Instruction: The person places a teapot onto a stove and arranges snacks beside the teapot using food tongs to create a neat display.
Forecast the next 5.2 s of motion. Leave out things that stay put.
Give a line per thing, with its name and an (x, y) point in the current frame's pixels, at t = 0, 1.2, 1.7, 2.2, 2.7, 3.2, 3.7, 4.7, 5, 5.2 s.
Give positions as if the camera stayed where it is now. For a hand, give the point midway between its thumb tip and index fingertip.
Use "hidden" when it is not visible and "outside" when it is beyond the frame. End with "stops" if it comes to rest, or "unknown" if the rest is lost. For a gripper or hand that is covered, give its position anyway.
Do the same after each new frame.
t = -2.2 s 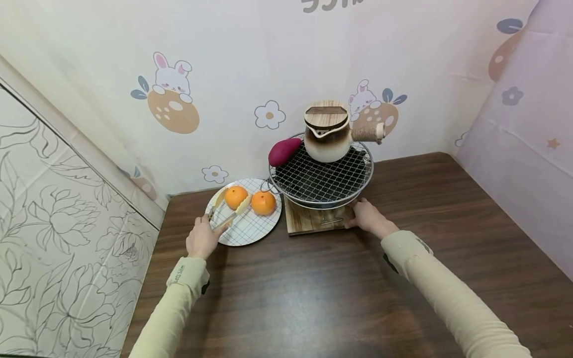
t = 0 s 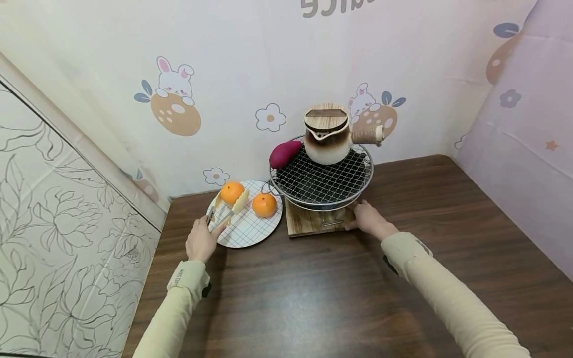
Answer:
metal tongs with cream tips: (225, 211) (232, 194) (239, 190) (251, 188) (265, 186) (273, 187) (281, 190) (287, 190) (287, 188) (285, 184)
orange mandarin: (233, 193) (244, 168) (252, 163) (266, 161) (281, 162) (289, 162) (300, 169) (304, 173) stops
left hand: (223, 220) (230, 203) (237, 200) (248, 198) (259, 197) (266, 198) (274, 202) stops

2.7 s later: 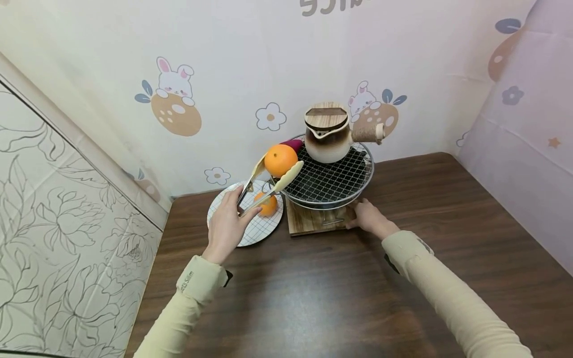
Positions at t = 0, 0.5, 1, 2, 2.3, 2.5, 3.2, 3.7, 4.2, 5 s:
metal tongs with cream tips: (265, 185) (273, 186) (281, 189) (287, 189) (287, 187) (285, 183) (255, 181) (236, 188) (227, 200) (226, 211)
orange mandarin: (281, 161) (289, 161) (300, 168) (305, 172) stops
left hand: (260, 196) (266, 197) (274, 201) (278, 200) (278, 200) (276, 198) (251, 197) (232, 204) (225, 215) (223, 225)

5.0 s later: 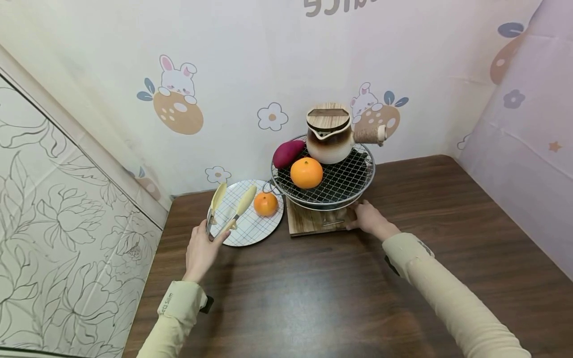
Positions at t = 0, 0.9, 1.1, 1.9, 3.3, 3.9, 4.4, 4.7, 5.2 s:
metal tongs with cream tips: (227, 211) (239, 219) (243, 218) (252, 218) (257, 219) (254, 218) (240, 215) (232, 209) (232, 200)
orange mandarin: (266, 204) (266, 204) (266, 204) (266, 204) (265, 204) (262, 202) (250, 197) (242, 192) (243, 180)
left hand: (224, 225) (235, 231) (239, 231) (249, 230) (255, 227) (252, 226) (238, 222) (231, 219) (230, 211)

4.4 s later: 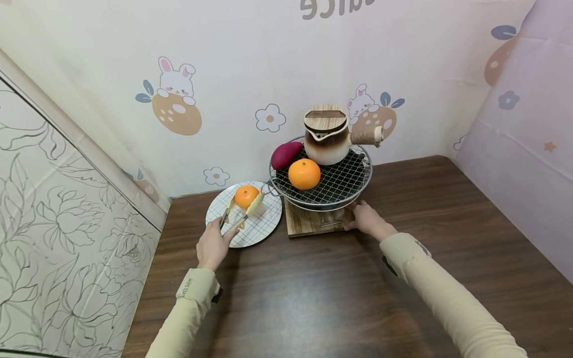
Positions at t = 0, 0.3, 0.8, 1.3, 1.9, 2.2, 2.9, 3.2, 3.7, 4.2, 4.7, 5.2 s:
metal tongs with cream tips: (238, 216) (231, 210) (230, 202) (241, 192) (258, 186) (270, 185) (303, 185) (312, 187) (323, 190) (330, 192) (332, 193) (332, 187)
orange mandarin: (248, 198) (240, 193) (241, 181) (252, 169) (272, 161) (285, 160) (320, 162) (329, 165) (340, 171) (345, 175) stops
left hand: (237, 223) (230, 220) (229, 212) (238, 203) (254, 199) (265, 198) (294, 197) (303, 198) (314, 200) (321, 202) stops

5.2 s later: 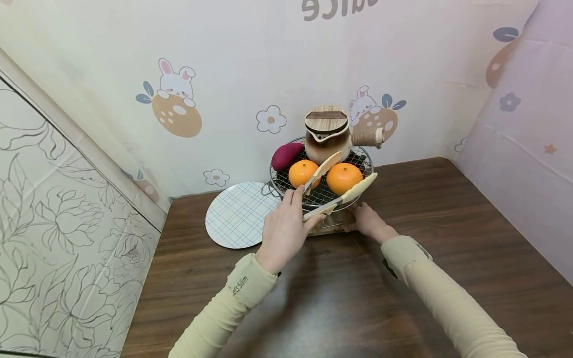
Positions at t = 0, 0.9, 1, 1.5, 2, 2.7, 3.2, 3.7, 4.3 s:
metal tongs with cream tips: (333, 188) (283, 182) (276, 182) (246, 190) (219, 203) (201, 211) (193, 216) (189, 219) (189, 219)
left hand: (323, 201) (275, 199) (269, 200) (243, 206) (216, 217) (200, 226) (197, 232) (193, 235) (194, 239)

